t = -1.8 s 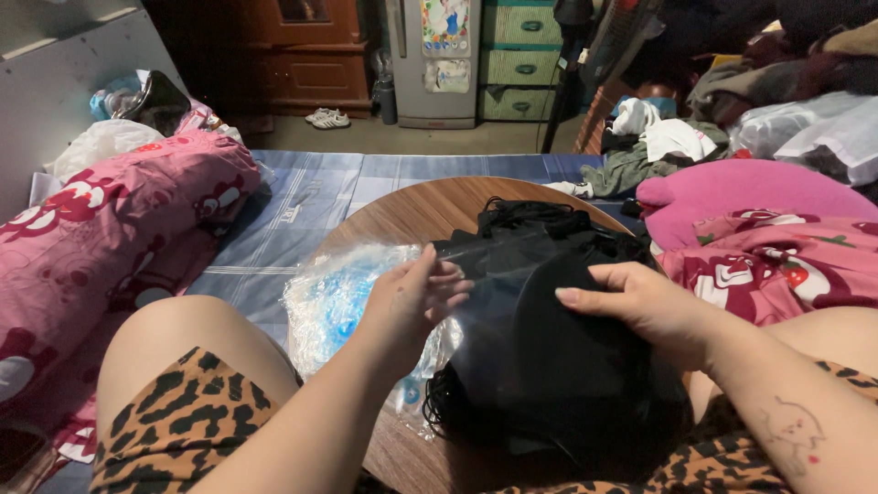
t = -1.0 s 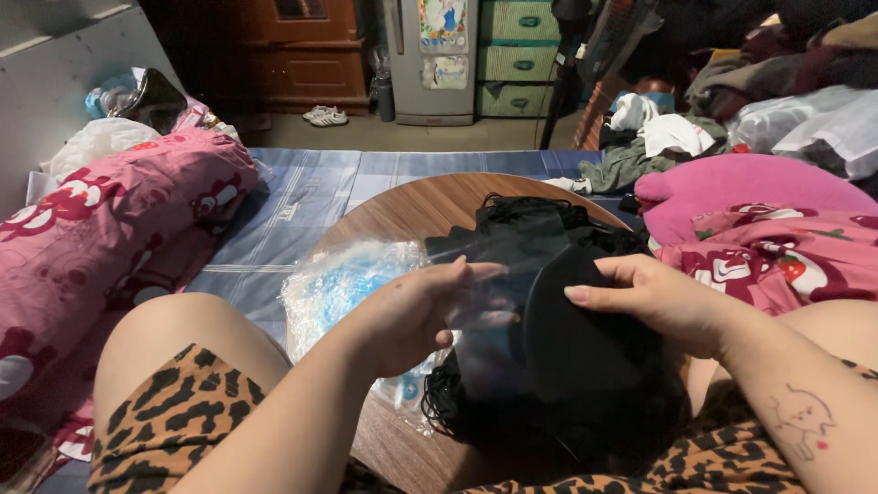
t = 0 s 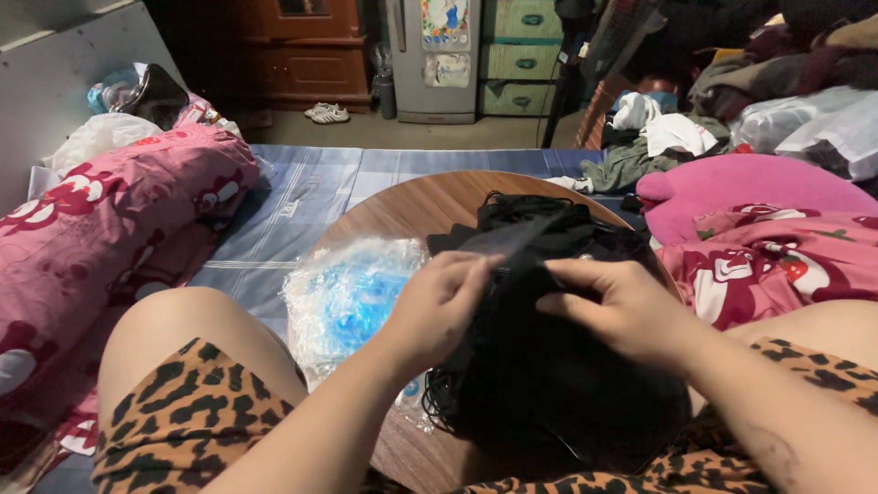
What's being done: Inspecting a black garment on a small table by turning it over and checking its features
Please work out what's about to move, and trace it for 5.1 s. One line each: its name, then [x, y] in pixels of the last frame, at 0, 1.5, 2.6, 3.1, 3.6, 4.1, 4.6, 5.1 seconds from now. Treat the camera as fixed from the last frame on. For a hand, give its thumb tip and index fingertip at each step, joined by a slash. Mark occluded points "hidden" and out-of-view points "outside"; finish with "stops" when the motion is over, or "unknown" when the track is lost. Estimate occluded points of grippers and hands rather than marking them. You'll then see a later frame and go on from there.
clear plastic bag: [510, 250] [511, 248] [501, 248] [507, 244] [516, 236] [526, 248] [533, 263] [541, 276]
stack of black face masks: [528, 316] [529, 307] [556, 303] [557, 302] [556, 284] [553, 278] [542, 276] [544, 286]
left hand: [491, 266]/[502, 268] [506, 267]/[522, 268] [520, 286]/[541, 265] [516, 279]/[535, 255] [530, 273]/[543, 245] [558, 296]/[574, 267] [584, 322]/[602, 292] [617, 353]/[638, 328]
right hand: [546, 302]/[529, 268] [531, 316]/[514, 282] [560, 261]/[550, 269] [539, 270]/[529, 268] [550, 249]/[548, 246] [550, 266]/[540, 262] [548, 272]/[541, 269] [547, 270]/[543, 277]

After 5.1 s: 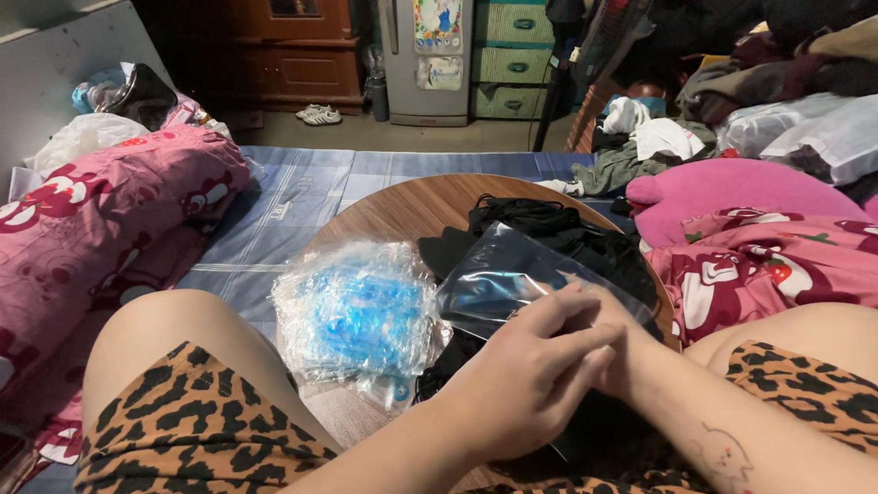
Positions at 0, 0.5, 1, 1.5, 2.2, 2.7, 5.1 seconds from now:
clear plastic bag: [528, 281] [549, 297] [541, 307] [528, 282] [548, 264] [529, 289] hidden
stack of black face masks: [532, 291] [539, 300] [524, 300] [524, 279] [548, 264] [529, 285] hidden
left hand: [600, 360]/[622, 335] [480, 267]/[493, 256] [487, 276]/[483, 297] [487, 257]/[489, 267] [519, 272]/[518, 273] [522, 262]/[504, 273] [461, 267]/[475, 281]
right hand: [535, 275]/[531, 282] [527, 265]/[534, 267] [513, 299]/[517, 282] [580, 232]/[576, 256] [571, 237]/[551, 250] [564, 251]/[549, 265] outside/[874, 314]

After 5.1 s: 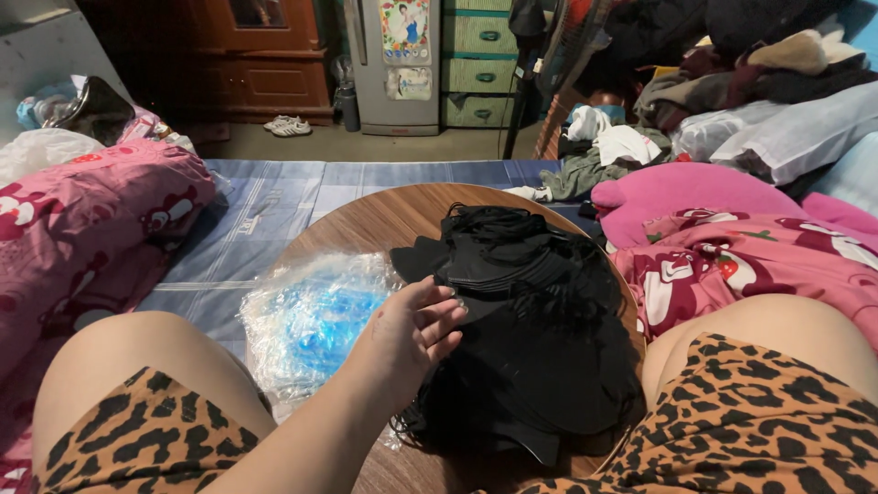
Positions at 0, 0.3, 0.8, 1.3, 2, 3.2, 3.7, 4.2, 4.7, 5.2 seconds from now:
black face mask: hidden hidden hidden hidden [538, 375] [509, 326] [489, 307] [442, 285] [426, 284] [426, 285]
left hand: [430, 280]/[445, 293] [433, 280]/[447, 293] [431, 282]/[449, 297] [429, 281]/[446, 296] [420, 294]/[432, 296] [424, 294]/[444, 304] [488, 290]/[500, 318] [421, 265]/[434, 283] [404, 263]/[418, 280] [407, 265]/[414, 284]
right hand: [827, 339]/[811, 304] [807, 322]/[792, 292] [759, 311]/[747, 289] [814, 206]/[799, 194] [556, 399]/[611, 363] [532, 291]/[525, 288] [489, 257]/[489, 262] [524, 262]/[527, 250] [513, 361]/[512, 344] [519, 408]/[506, 370]

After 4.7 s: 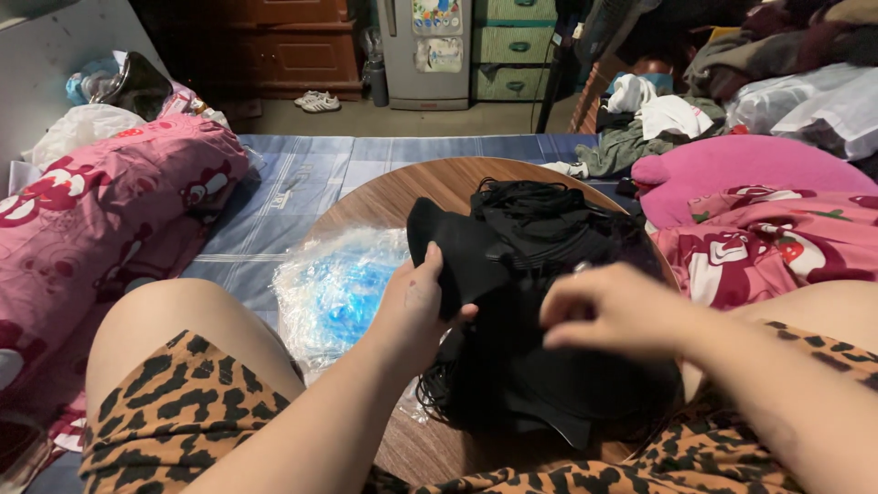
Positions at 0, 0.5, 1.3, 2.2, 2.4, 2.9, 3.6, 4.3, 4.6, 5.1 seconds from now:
black face mask: [460, 258] [459, 258] [457, 259] [470, 258] [468, 256] [479, 266] [505, 283] [508, 284] [509, 290] [483, 261]
black face mask: hidden [552, 354] [586, 232] [526, 269] [526, 266] [523, 275] [522, 286] [519, 283] hidden hidden
left hand: [438, 235]/[451, 253] [441, 237]/[447, 258] [439, 245]/[457, 252] [488, 249]/[498, 267] [482, 243]/[497, 266] [516, 266]/[521, 275] [508, 255]/[520, 279] [514, 269]/[528, 292] [526, 275]/[528, 324] [453, 237]/[471, 273]
right hand: [548, 340]/[547, 323] [552, 387]/[539, 349] [559, 220]/[592, 222] [540, 248]/[554, 229] [539, 246]/[556, 228] [538, 234]/[539, 221] [528, 245]/[526, 232] [530, 254]/[522, 219] [526, 265]/[500, 245] [553, 265]/[550, 236]

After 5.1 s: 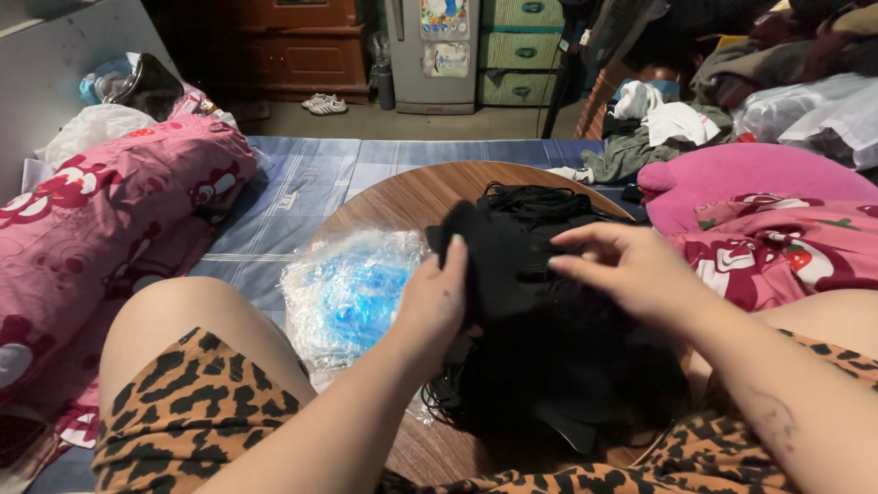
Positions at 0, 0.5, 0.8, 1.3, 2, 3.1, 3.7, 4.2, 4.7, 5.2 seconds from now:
black face mask: [491, 263] [455, 255] [455, 258] [463, 264] [459, 263] [460, 263] [484, 267] [495, 283] [513, 292] [518, 289]
black face mask: hidden hidden hidden hidden hidden [515, 272] [547, 259] [528, 284] stops
left hand: [462, 239]/[479, 275] [421, 234]/[450, 263] [422, 239]/[449, 268] [433, 243]/[453, 266] [429, 241]/[451, 265] [474, 254]/[480, 277] [497, 259]/[513, 291] [506, 258]/[527, 291] [510, 237]/[529, 278] [535, 272]/[536, 297]
right hand: [560, 268]/[558, 240] [547, 312]/[548, 285] [555, 377]/[541, 334] [551, 398]/[532, 333] [537, 354]/[532, 317] [554, 248]/[550, 245] [578, 223]/[582, 222] [534, 251]/[535, 231] [536, 254]/[532, 233] [531, 252]/[528, 225]

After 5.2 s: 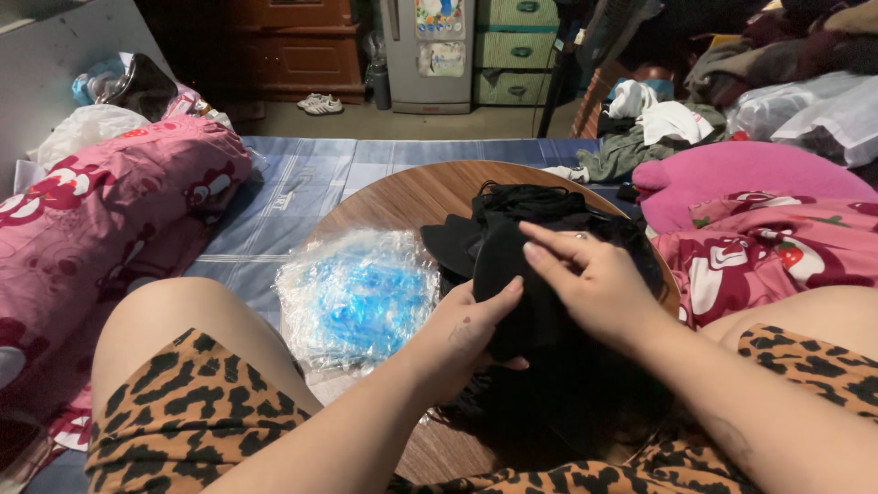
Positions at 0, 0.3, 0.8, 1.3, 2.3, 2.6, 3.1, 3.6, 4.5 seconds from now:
black face mask: [513, 288] [508, 279] [507, 276] [475, 254] [444, 256] [448, 257] [448, 256] [476, 267] [478, 261]
black face mask: hidden hidden hidden hidden hidden hidden [537, 347] [578, 191] [533, 266]
left hand: [530, 271]/[531, 296] [535, 286]/[529, 310] [522, 277]/[524, 308] [454, 231]/[471, 266] [418, 232]/[434, 255] [421, 235]/[439, 261] [419, 235]/[439, 261] [452, 239]/[471, 258] [509, 261]/[509, 284]
right hand: [526, 252]/[522, 224] [521, 253]/[514, 207] [518, 264]/[511, 215] [553, 261]/[554, 240] [519, 366]/[499, 313] [523, 358]/[501, 317] [524, 336]/[515, 316] [585, 207]/[606, 204] [541, 245]/[554, 230]

